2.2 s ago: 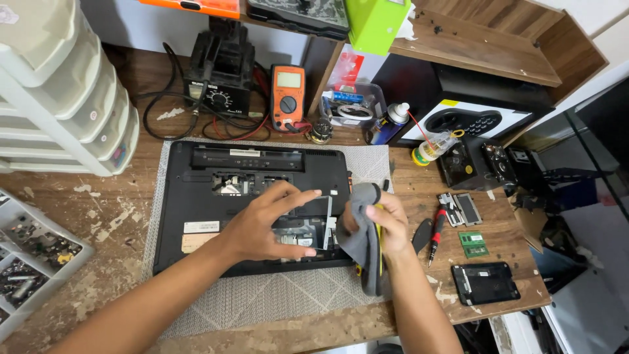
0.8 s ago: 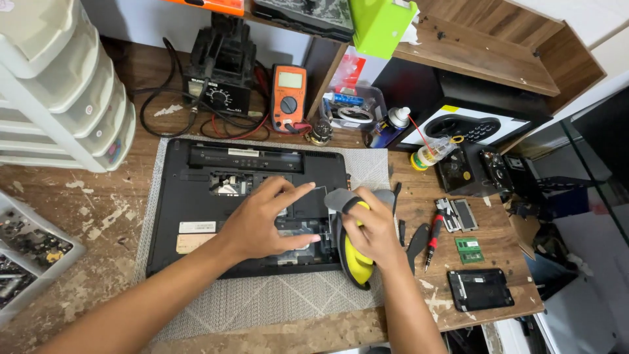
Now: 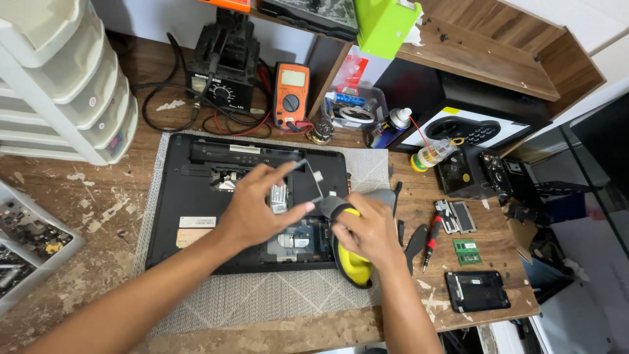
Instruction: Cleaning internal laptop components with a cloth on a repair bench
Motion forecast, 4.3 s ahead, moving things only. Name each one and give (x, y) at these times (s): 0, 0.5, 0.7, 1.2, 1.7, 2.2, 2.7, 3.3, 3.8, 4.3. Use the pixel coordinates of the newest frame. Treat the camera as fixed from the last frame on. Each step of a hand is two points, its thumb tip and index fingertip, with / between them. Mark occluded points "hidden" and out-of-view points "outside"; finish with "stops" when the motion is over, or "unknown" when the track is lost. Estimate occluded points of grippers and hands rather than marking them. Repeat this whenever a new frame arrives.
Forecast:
silver metal drive bracket: (300, 187) (298, 192) (298, 193) (299, 190) (300, 192) (303, 201) (304, 206) (305, 207) (301, 200) (302, 206)
left hand: (304, 210)/(294, 168) (309, 215)/(301, 166) (310, 216)/(301, 168) (308, 214)/(298, 166) (311, 216)/(299, 165) (312, 221)/(310, 175) (309, 222)/(318, 186) (309, 226)/(317, 187) (311, 225)/(308, 176) (311, 232)/(311, 179)
right hand: (340, 213)/(346, 228) (333, 210)/(325, 211) (337, 216)/(331, 224) (354, 207)/(344, 208) (352, 201)/(347, 194) (348, 197)/(336, 192) (335, 205)/(334, 213) (333, 212)/(337, 215) (340, 199)/(346, 199) (328, 208)/(331, 205)

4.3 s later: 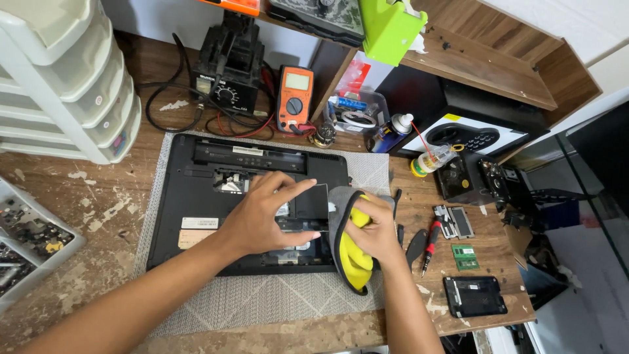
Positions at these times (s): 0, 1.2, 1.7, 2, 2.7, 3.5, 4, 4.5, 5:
silver metal drive bracket: (306, 208) (306, 209) (309, 214) (309, 218) (300, 199) (296, 193) (303, 204) (305, 216) (302, 219)
left hand: (314, 235)/(315, 182) (313, 237)/(315, 186) (315, 244)/(319, 191) (313, 245)/(320, 195) (303, 217)/(312, 177) (308, 215)/(309, 168) (313, 251)/(317, 173) (309, 250)/(327, 178) (310, 251)/(324, 183)
right hand: (331, 211)/(334, 209) (334, 212)/(336, 211) (341, 215)/(344, 225) (343, 213)/(349, 226) (356, 198)/(352, 203) (309, 231)/(316, 210) (326, 210)/(323, 206) (330, 213)/(325, 214) (330, 210)/(332, 219)

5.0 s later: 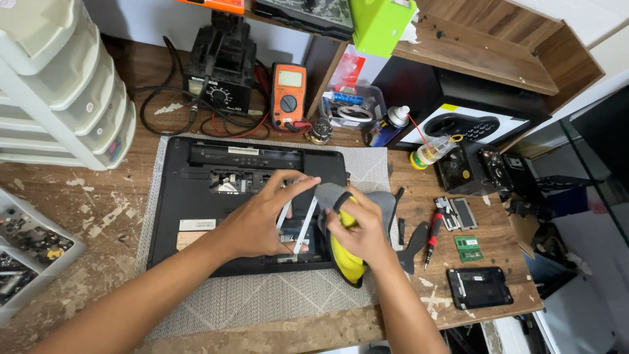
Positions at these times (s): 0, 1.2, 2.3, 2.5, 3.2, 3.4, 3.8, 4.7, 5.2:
silver metal drive bracket: (298, 217) (288, 197) (290, 202) (291, 200) (286, 186) (286, 184) (287, 188) (290, 199) (293, 206)
grey and yellow cloth: (351, 231) (343, 210) (345, 211) (345, 213) (343, 227) (346, 225) (340, 222) (338, 222) (345, 216)
left hand: (308, 248)/(318, 180) (304, 241)/(300, 162) (297, 246)/(305, 170) (296, 245)/(305, 168) (295, 230)/(295, 155) (300, 228)/(293, 153) (298, 229)/(296, 155) (297, 240)/(306, 168) (300, 244)/(313, 174)
right hand: (326, 207)/(329, 216) (330, 172)/(329, 182) (332, 181)/(331, 188) (327, 184)/(327, 190) (317, 223)/(321, 234) (322, 215)/(331, 223) (317, 204)/(320, 214) (308, 213)/(316, 221) (335, 186)/(334, 191)

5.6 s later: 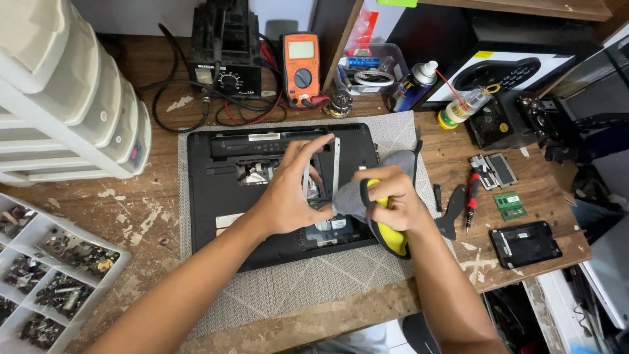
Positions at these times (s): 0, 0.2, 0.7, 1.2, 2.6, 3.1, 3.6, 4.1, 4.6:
silver metal drive bracket: (323, 174) (321, 172) (325, 176) (320, 172) (339, 181) (343, 175) (342, 178) (342, 180) (345, 188)
left hand: (332, 209)/(330, 137) (331, 206)/(328, 136) (335, 210)/(332, 141) (343, 212)/(325, 136) (339, 210)/(328, 133) (340, 211)/(329, 148) (348, 212)/(325, 153) (349, 208)/(324, 152) (351, 218)/(330, 155)
right hand: (358, 211)/(370, 215) (355, 203)/(366, 211) (352, 212)/(366, 220) (350, 176)/(358, 185) (373, 172)/(369, 172) (365, 165)/(371, 179) (337, 181)/(341, 188) (330, 183)/(350, 200) (338, 198)/(353, 214)

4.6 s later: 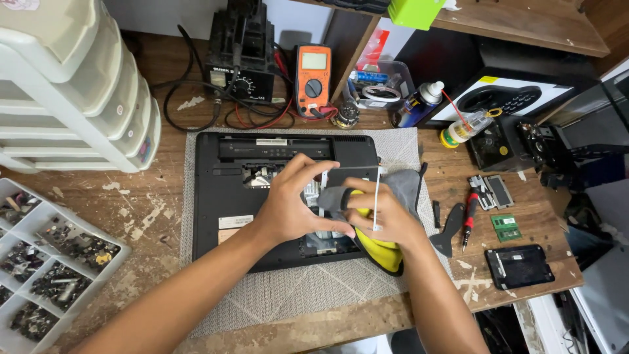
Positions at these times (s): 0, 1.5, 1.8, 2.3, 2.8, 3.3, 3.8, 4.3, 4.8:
silver metal drive bracket: (350, 198) (349, 182) (348, 185) (349, 187) (347, 193) (355, 203) (349, 201) (345, 185) (347, 177)
left hand: (354, 228)/(338, 165) (353, 216)/(331, 163) (352, 217)/(331, 164) (353, 224)/(331, 167) (353, 222)/(331, 165) (355, 226)/(338, 165) (355, 235)/(337, 170) (353, 226)/(332, 173) (349, 212)/(327, 168)
right hand: (342, 207)/(355, 224) (345, 188)/(354, 200) (329, 196)/(348, 210) (350, 197)/(358, 212) (341, 218)/(353, 225) (340, 213)/(343, 224) (345, 197)/(351, 210) (337, 198)/(347, 200) (348, 185)/(351, 192)

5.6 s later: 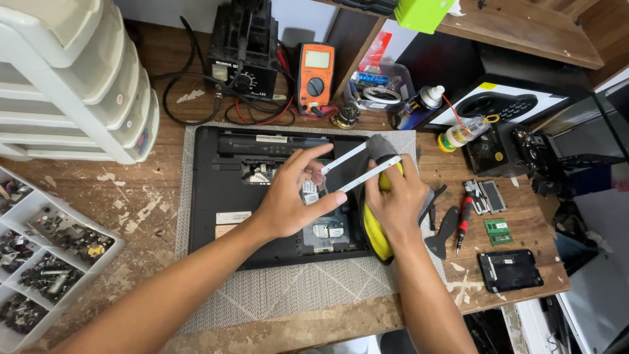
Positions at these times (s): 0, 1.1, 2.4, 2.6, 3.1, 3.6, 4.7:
grey and yellow cloth: (382, 197) (380, 205) (376, 208) (378, 202) (379, 200) (375, 213) (373, 217)
left hand: (342, 202)/(329, 148) (343, 207)/(320, 151) (344, 206)/(319, 147) (345, 206)/(321, 148) (346, 211)/(328, 147) (344, 206)/(323, 144) (332, 188)/(352, 145)
right hand: (376, 160)/(377, 177) (346, 175)/(354, 179) (350, 175)/(358, 183) (361, 168)/(366, 166) (360, 167)/(364, 166) (333, 199)/(338, 194) (339, 197)/(345, 203)

